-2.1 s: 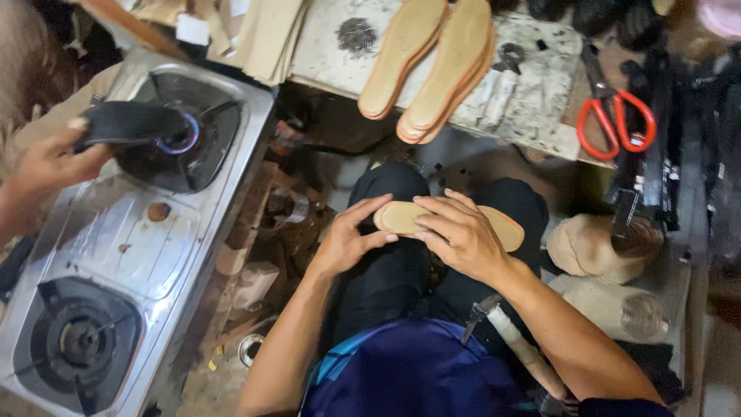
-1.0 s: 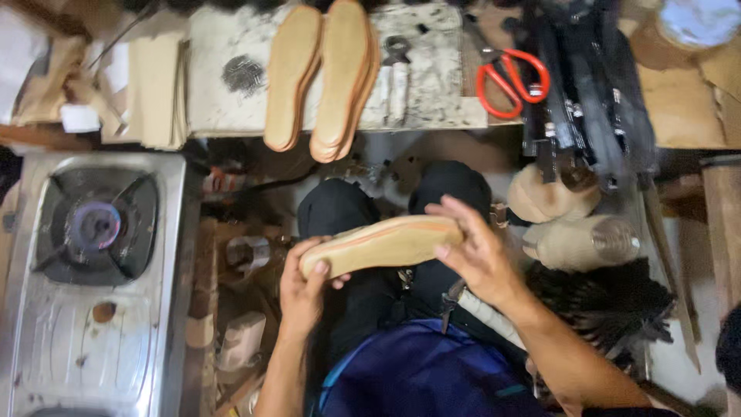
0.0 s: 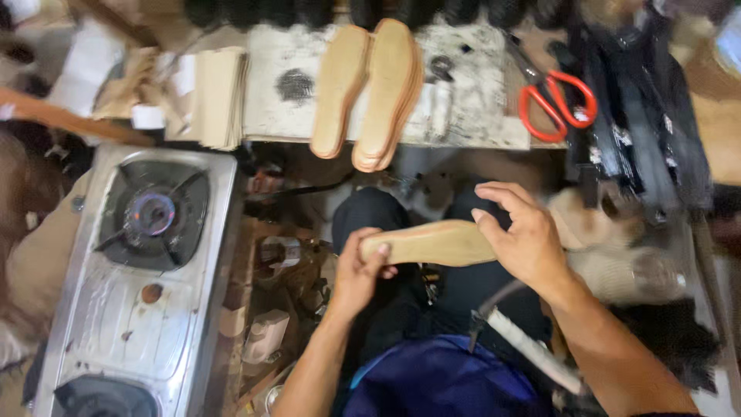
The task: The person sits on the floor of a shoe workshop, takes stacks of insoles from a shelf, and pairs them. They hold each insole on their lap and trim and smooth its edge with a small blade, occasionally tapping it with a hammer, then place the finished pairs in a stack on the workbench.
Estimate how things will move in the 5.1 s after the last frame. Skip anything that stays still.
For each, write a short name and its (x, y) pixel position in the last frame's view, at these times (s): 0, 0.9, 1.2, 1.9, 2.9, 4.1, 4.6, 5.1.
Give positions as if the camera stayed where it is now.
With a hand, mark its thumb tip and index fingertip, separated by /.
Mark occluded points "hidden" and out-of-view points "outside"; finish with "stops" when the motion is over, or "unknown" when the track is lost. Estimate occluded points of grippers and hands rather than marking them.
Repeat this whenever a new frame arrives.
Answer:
tan insole on a wooden shoe last: (431, 244) (421, 225) (427, 226) (434, 231) (432, 231) (432, 239) (435, 236) (441, 250)
hammer with white-wrapped handle: (521, 342) (521, 342) (521, 342) (521, 342) (521, 342) (482, 261) (441, 246) (517, 336)
left hand: (383, 246)/(378, 233) (380, 227)/(375, 216) (382, 228)/(378, 216) (389, 231)/(385, 220) (388, 230)/(384, 219) (387, 234)/(384, 224) (387, 233)/(383, 223) (383, 255)/(381, 242)
right hand: (474, 214)/(475, 193) (291, 57)/(297, 56) (316, 74)/(317, 80) (402, 218)/(402, 215) (400, 219)/(401, 217) (462, 284)/(454, 276) (435, 260)/(433, 252) (507, 329)/(520, 297)

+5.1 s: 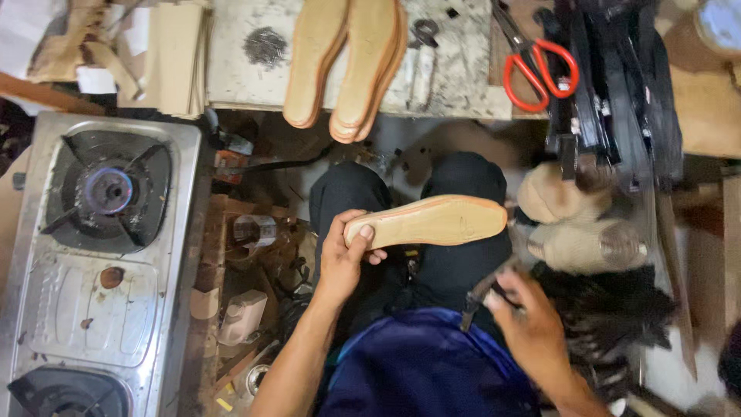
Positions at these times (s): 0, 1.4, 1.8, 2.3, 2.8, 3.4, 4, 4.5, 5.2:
tan insole on a wooden shoe last: (426, 222) (384, 245) (378, 237) (380, 238) (409, 253) (420, 257) stops
hammer with white-wrapped handle: (500, 303) (491, 291) (491, 291) (491, 291) (491, 291) (491, 291) (495, 308) (478, 260) (480, 280)
left hand: (367, 230)/(365, 216) (363, 211)/(372, 197) (358, 202)/(368, 188) (361, 200)/(372, 187) (409, 212)/(410, 197) (434, 228)/(435, 214) (431, 229)/(431, 227) stops
right hand: (490, 297)/(502, 267) (336, 85)/(336, 67) (265, 34)/(264, 26) outside (422, 187)/(420, 190) (440, 223)/(443, 223) (476, 318)/(481, 276) (470, 276)/(477, 240) (473, 286)/(482, 249)

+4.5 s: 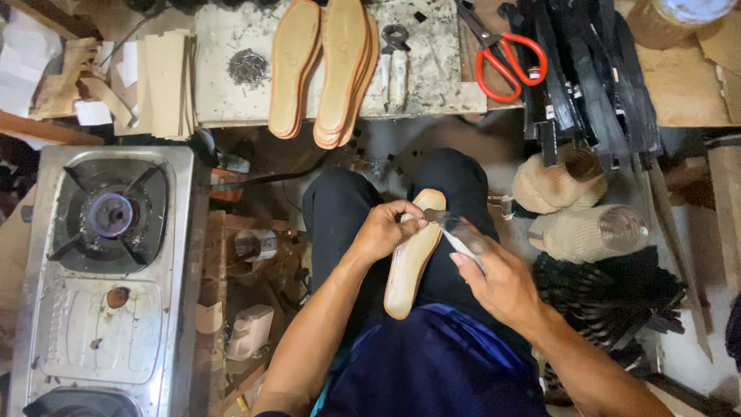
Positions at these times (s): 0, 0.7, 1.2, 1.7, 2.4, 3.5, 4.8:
tan insole on a wooden shoe last: (413, 255) (415, 255) (414, 253) (415, 253) (412, 246) outside hidden
hammer with white-wrapped handle: (467, 248) (470, 267) (489, 271) (461, 243) (480, 293) (474, 283) (474, 283)
wooden shoe last: hidden hidden hidden hidden hidden outside (336, 183)
left hand: (424, 223)/(422, 221) (423, 226)/(425, 218) (427, 234)/(419, 204) (424, 233)/(418, 195) (417, 218)/(410, 181) (362, 222)/(366, 209) (348, 195)/(320, 153)
right hand: (461, 265)/(465, 229) (465, 274)/(469, 236) (479, 280)/(492, 242) (461, 264)/(465, 226) (479, 308)/(480, 271) outside (403, 130)/(399, 104)

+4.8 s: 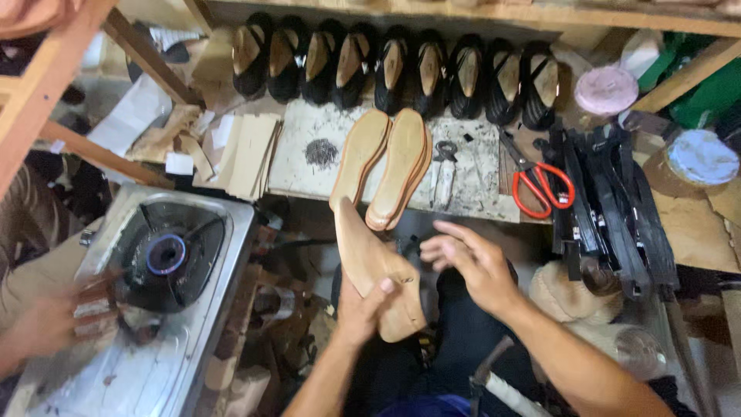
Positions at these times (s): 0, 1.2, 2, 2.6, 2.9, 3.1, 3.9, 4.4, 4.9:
wooden shoe last: (377, 272) (433, 307) hidden hidden (422, 302) (420, 315) (425, 282) hidden hidden
tan insole with orange edge: (398, 164) (432, 304) (430, 296) (435, 303) (415, 323) (405, 337) (422, 301) (437, 292) (436, 290)
left hand: (394, 290)/(370, 245) (416, 316)/(436, 288) (379, 318)/(370, 278) (387, 298)/(383, 283) (364, 324)/(362, 307) (354, 337)/(354, 315) (377, 302)/(373, 287) (390, 291)/(384, 278) (389, 288)/(383, 276)
right hand: (448, 240)/(446, 216) (458, 299)/(452, 281) (394, 318)/(394, 300) (398, 327)/(398, 307) (466, 329)/(482, 294) (473, 342)/(480, 306) (480, 288)/(484, 266) (328, 150)/(331, 140) (328, 124)/(331, 125)

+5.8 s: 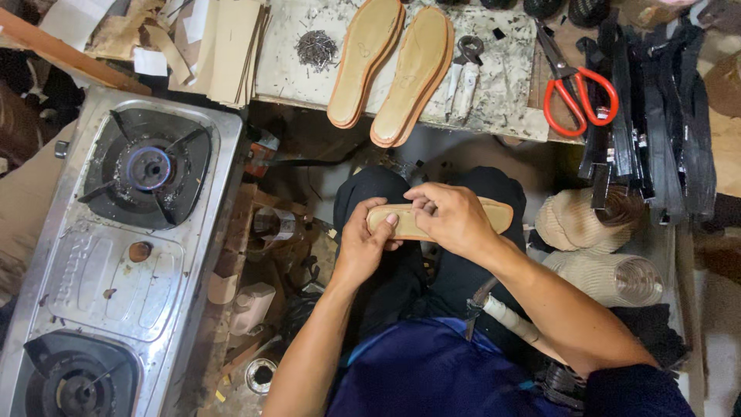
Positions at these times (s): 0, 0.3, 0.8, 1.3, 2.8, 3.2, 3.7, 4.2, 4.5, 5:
hammer with white-wrapped handle: (512, 321) (512, 321) (512, 321) (524, 317) (506, 327) (497, 315) stops
wooden shoe last: hidden hidden hidden hidden (444, 219) (449, 242) hidden hidden hidden hidden
tan insole with orange edge: (440, 221) (440, 218) (440, 219) (443, 224) (444, 239) (459, 261) (435, 279) (412, 259) (409, 252) (411, 251)
left hand: (393, 217)/(389, 202) (394, 216)/(389, 201) (394, 214)/(388, 201) (394, 217)/(389, 203) (388, 236)/(387, 222) (409, 286)/(407, 258) (435, 255)/(436, 229) (396, 219)/(402, 203) (395, 212)/(403, 198) (400, 210)/(407, 194)
right hand: (418, 214)/(411, 197) (411, 209)/(407, 195) (417, 226)/(416, 202) (509, 328)/(514, 288) (499, 321)/(513, 289) (498, 261)/(507, 227) (447, 263)/(453, 230) (377, 103)/(376, 88) (319, 45)/(316, 35) (313, 33)/(316, 27)

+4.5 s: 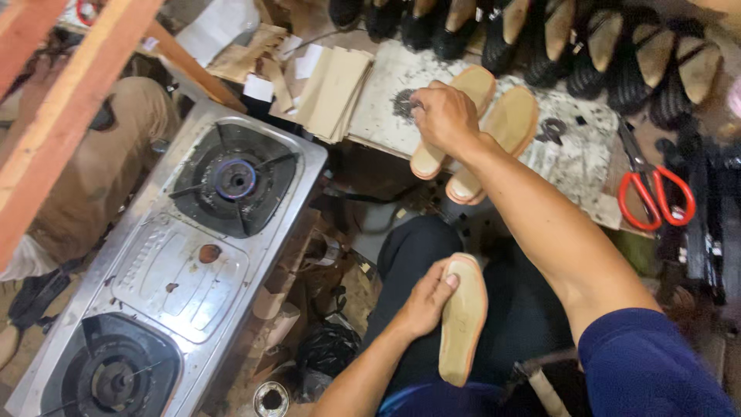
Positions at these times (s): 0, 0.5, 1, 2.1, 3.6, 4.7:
hammer with white-wrapped handle: (544, 388) (544, 388) (544, 388) (544, 388) (571, 414) hidden
tan insole with orange edge: (462, 320) (465, 319) (467, 320) (495, 350) (490, 346) (548, 300)
left hand: (455, 276)/(461, 262) (460, 276)/(467, 260) (462, 277)/(469, 263) (514, 327)/(519, 305) (508, 334)/(509, 305) (527, 267)/(524, 233)
right hand: (415, 112)/(412, 103) (409, 100)/(413, 95) (422, 84)/(428, 88) (524, 318)/(527, 318) (545, 394)/(574, 367) (532, 385)/(583, 361)

